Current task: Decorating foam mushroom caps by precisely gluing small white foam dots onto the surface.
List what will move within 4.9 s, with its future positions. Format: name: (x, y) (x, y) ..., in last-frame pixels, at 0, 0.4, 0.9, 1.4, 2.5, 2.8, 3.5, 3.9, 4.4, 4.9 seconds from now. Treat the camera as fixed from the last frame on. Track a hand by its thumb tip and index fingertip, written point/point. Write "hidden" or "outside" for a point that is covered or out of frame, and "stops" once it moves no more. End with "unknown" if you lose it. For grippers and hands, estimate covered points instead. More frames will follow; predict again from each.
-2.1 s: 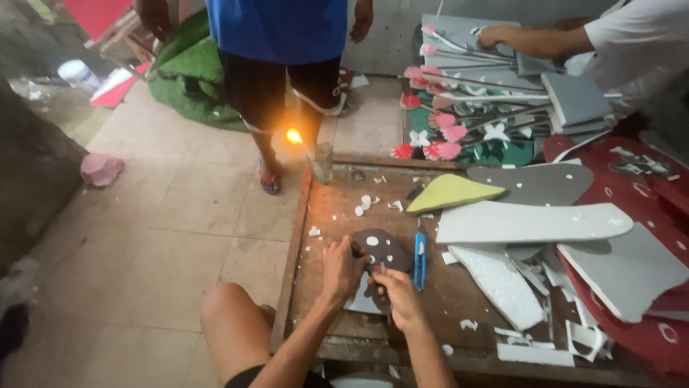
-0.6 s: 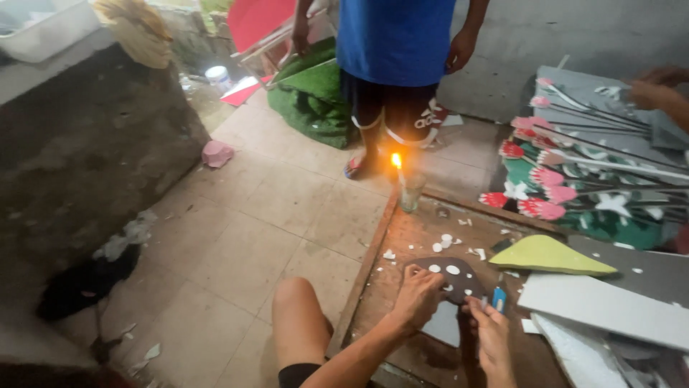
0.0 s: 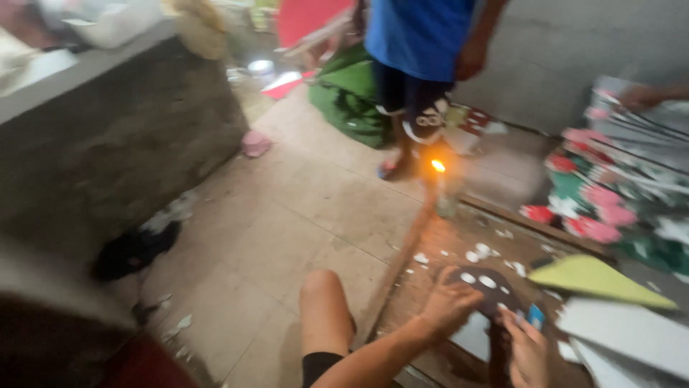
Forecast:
brown foam mushroom with white dots and stem: (481, 302) (475, 296) (492, 312) (482, 301) (485, 306) (484, 304) (488, 305) stops
small thin gray stick tool: (519, 317) (515, 308) (552, 318) hidden hidden hidden hidden hidden hidden hidden
left hand: (471, 304)/(472, 304) (468, 299)/(470, 294) (508, 294)/(503, 299) (526, 301)/(523, 305) (467, 265)/(467, 257) (452, 256)/(444, 259) (461, 296)/(462, 274) stops
right hand: (508, 319)/(501, 310) (503, 306)/(498, 303) (539, 300)/(530, 321) (536, 305)/(534, 321) (510, 290)/(510, 285) (498, 289)/(499, 284) (504, 294)/(504, 290) (506, 292)/(506, 284) (507, 294)/(509, 286) (513, 292)/(513, 288)

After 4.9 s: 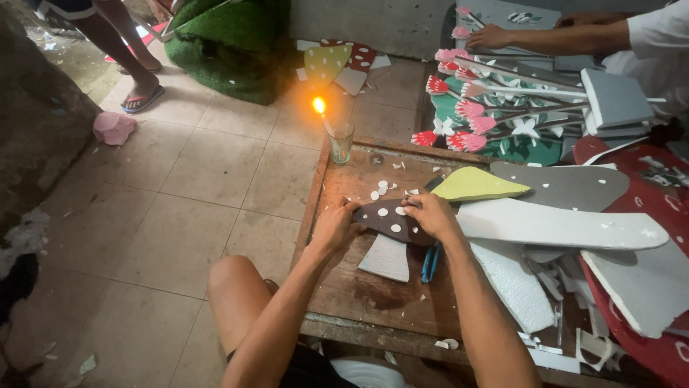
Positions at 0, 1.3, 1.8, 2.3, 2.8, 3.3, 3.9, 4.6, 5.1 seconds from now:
brown foam mushroom with white dots and stem: (388, 230) (396, 239) (396, 239) (396, 239) (396, 239) (397, 242) (393, 245) (340, 234) (340, 234)
small thin gray stick tool: hidden hidden (489, 200) (457, 233) (452, 222) (440, 224) (425, 229) (443, 224) hidden
left hand: (361, 232)/(359, 212) (399, 197)/(403, 178) (391, 179)/(391, 182) (380, 214)/(384, 207) (367, 206)/(370, 200) (370, 212)/(369, 212) (374, 226)/(367, 225) (273, 158)/(277, 162) (280, 94)/(281, 88)
right hand: (404, 212)/(404, 208) (601, 153)/(598, 166) (475, 213)/(474, 206) (451, 239)/(453, 233) (442, 223)/(442, 226) (429, 225)/(430, 227) (406, 232)/(416, 226) (433, 224)/(434, 223) (407, 241)/(423, 213)

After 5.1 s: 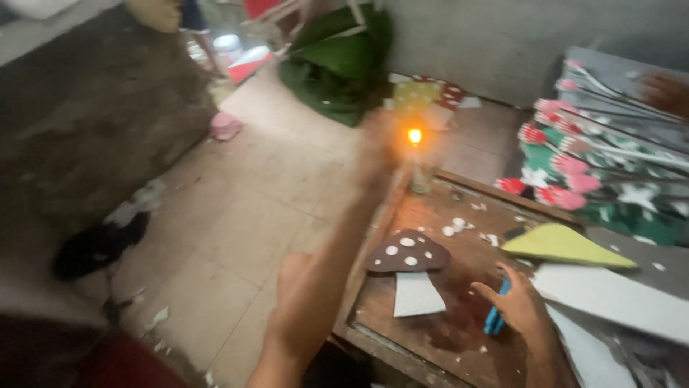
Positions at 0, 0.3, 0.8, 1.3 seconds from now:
brown foam mushroom with white dots and stem: (411, 266) (411, 266) (410, 265) (596, 235)
left hand: (393, 125)/(395, 120) (414, 164)/(416, 163) (414, 161)/(419, 160) (366, 152)/(360, 177)
right hand: (476, 288)/(499, 264) (429, 283)/(464, 268) (391, 303)/(433, 271) (583, 265)/(627, 261)

